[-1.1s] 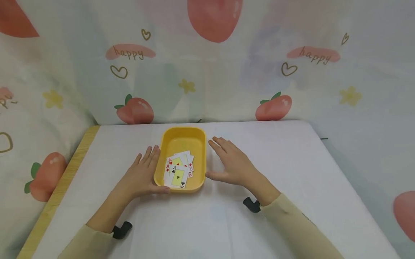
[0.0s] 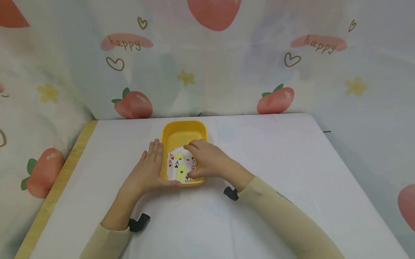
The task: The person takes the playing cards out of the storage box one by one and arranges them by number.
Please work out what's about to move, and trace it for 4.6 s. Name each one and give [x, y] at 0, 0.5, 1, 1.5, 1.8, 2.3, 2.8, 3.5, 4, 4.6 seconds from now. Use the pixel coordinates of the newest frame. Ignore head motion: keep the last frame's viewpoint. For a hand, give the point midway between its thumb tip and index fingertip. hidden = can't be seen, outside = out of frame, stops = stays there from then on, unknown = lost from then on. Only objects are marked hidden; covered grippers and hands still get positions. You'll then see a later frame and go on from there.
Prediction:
ace of clubs card: [182, 172] [182, 172] [182, 172] [181, 169] [181, 160] [181, 163] [188, 154] [213, 137] [222, 133] [223, 134]
right hand: [194, 160] [192, 162] [190, 167] [190, 168] [190, 160] [189, 164] [196, 156] [220, 138] [228, 134] [230, 134]

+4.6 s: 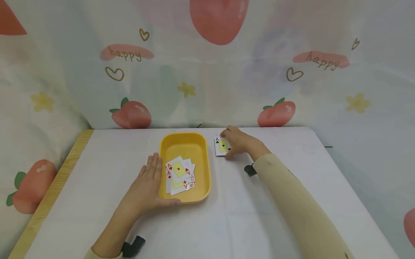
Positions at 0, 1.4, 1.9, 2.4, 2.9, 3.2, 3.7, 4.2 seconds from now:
right hand: [230, 146] [220, 142] [199, 151] [187, 165] [184, 168] [184, 169] [184, 172] [185, 173]

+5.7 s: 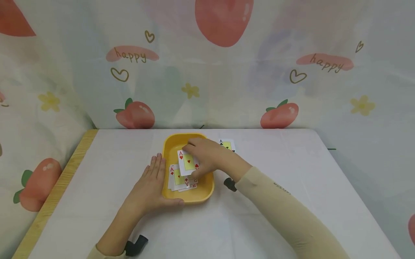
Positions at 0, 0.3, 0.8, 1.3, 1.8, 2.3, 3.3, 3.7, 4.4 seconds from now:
ace of hearts card: [189, 162] [194, 155] [208, 149] [219, 147] [228, 143] [237, 143] [248, 145] [248, 147] [246, 148]
right hand: [195, 162] [201, 155] [214, 149] [225, 146] [234, 143] [243, 143] [254, 145] [253, 146] [251, 148]

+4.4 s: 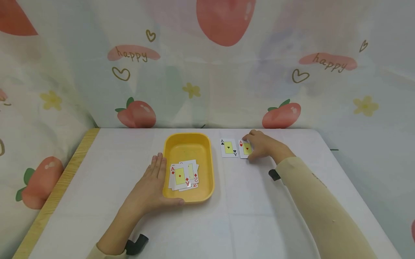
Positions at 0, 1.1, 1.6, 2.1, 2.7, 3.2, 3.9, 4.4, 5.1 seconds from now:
right hand: [253, 149] [242, 146] [222, 146] [203, 157] [191, 170] [186, 176] [189, 177] stops

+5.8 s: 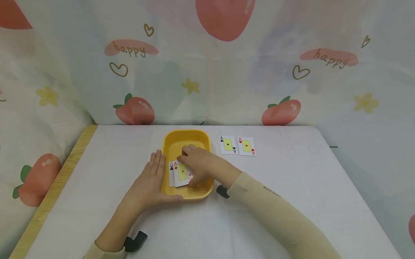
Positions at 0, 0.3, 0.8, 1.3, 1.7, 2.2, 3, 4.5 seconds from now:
ace of diamonds card: [183, 172] [184, 169] [188, 165] [197, 155] [205, 153] [216, 151] [230, 149] [259, 145]
right hand: [190, 172] [192, 170] [195, 167] [205, 155] [213, 152] [225, 150] [239, 147] [266, 144]

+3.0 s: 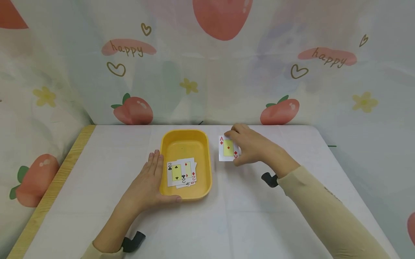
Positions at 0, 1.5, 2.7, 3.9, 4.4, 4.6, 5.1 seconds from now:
ace of diamonds card: [228, 148] [257, 144] [264, 147] hidden hidden [264, 147] [264, 147]
right hand: [238, 147] [265, 144] [272, 146] [260, 147] [236, 146] [224, 149] [201, 162]

